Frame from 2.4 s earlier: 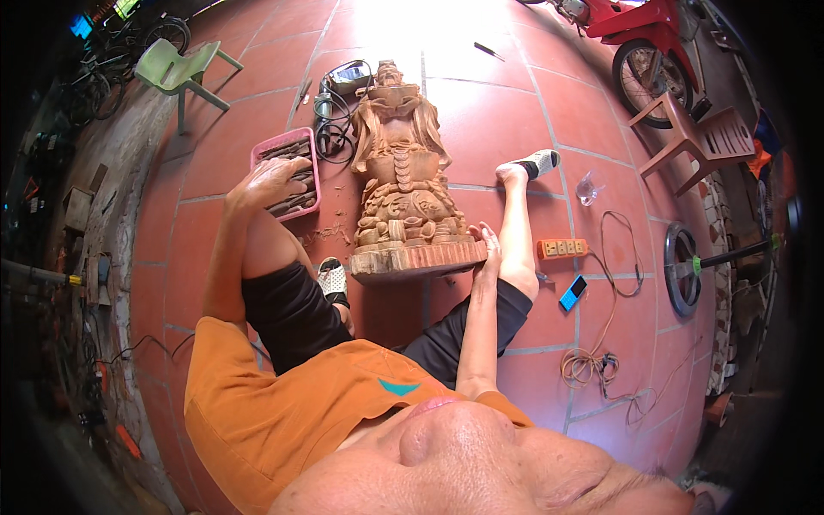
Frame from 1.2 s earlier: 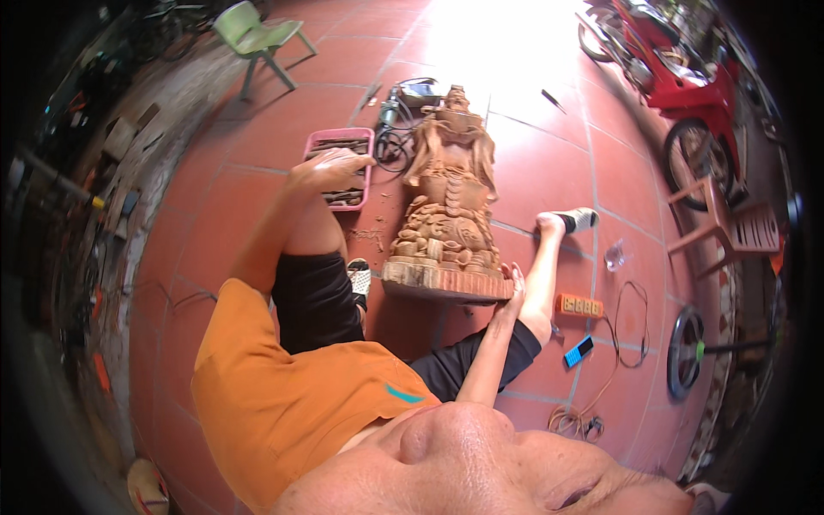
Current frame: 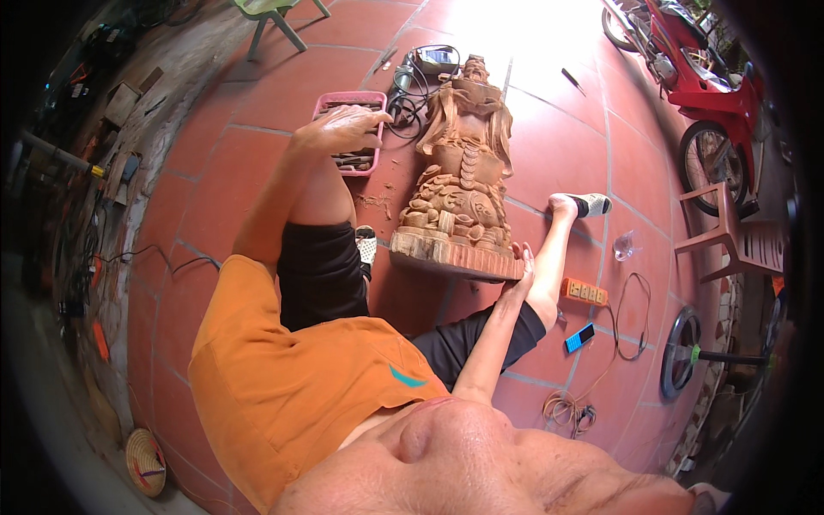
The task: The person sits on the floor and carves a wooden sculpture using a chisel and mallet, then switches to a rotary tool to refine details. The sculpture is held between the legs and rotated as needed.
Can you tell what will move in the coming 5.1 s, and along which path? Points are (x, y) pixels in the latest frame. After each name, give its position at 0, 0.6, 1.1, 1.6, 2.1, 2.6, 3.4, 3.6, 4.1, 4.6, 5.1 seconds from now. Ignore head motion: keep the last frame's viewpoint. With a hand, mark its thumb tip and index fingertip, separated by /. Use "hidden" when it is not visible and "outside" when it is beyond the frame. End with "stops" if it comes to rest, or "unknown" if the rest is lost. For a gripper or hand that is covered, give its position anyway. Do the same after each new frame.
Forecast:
green corded rotary tool: hidden hidden hidden hidden (260, 232) (264, 231) (266, 225) (258, 212) (235, 197) (395, 278) (390, 278)
left hand: (374, 143)/(389, 119) (380, 103)/(386, 78) (360, 64)/(357, 37) (270, 154)/(265, 144) (258, 243)/(245, 235) (272, 247)/(252, 231) (273, 237)/(273, 233) (266, 223)/(265, 216) (244, 243)/(242, 197) (379, 316)/(390, 272) (376, 313)/(383, 266)
right hand: (527, 250)/(525, 243) (527, 250)/(526, 242) (528, 251)/(525, 243) (538, 254)/(534, 246) (543, 256)/(536, 247) (540, 256)/(537, 248) (538, 249)/(534, 242) (546, 256)/(545, 248) (459, 233)/(454, 220) (404, 281)/(395, 257) (390, 285)/(389, 267)

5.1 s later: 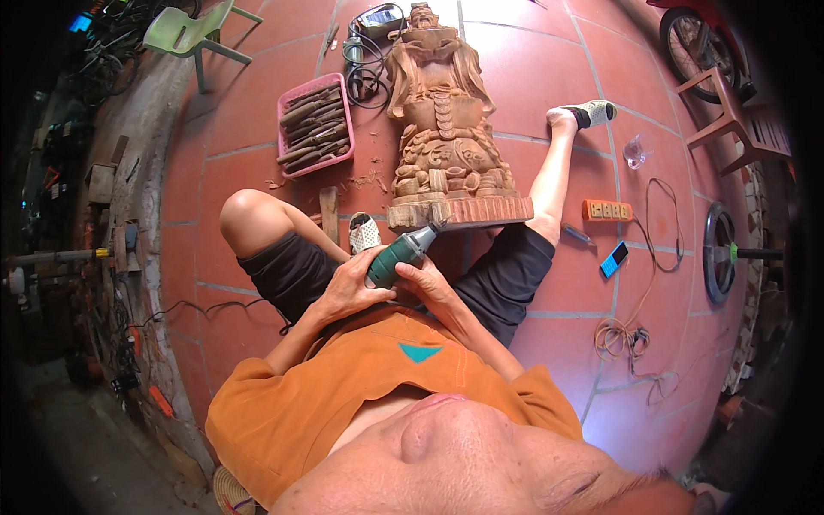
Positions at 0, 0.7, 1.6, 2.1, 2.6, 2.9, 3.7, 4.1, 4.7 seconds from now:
green corded rotary tool: (397, 256) (404, 259) (393, 257) (390, 265) (380, 276) (395, 257) (408, 255) (409, 261) (401, 273)
left hand: (393, 295)/(386, 246) (374, 278)/(379, 246) (294, 371)/(294, 363) (311, 384)/(308, 379) (235, 269)/(234, 255) (267, 264)/(265, 248) (370, 294)/(369, 259) (371, 303)/(371, 267) (364, 312)/(373, 275)
right hand: (397, 264)/(394, 244) (410, 261)/(401, 244) (405, 254)/(390, 237) (402, 261)/(390, 241) (389, 272)/(381, 252) (411, 249)/(400, 233) (432, 238)/(416, 231) (428, 251)/(416, 239) (410, 265)/(401, 255)

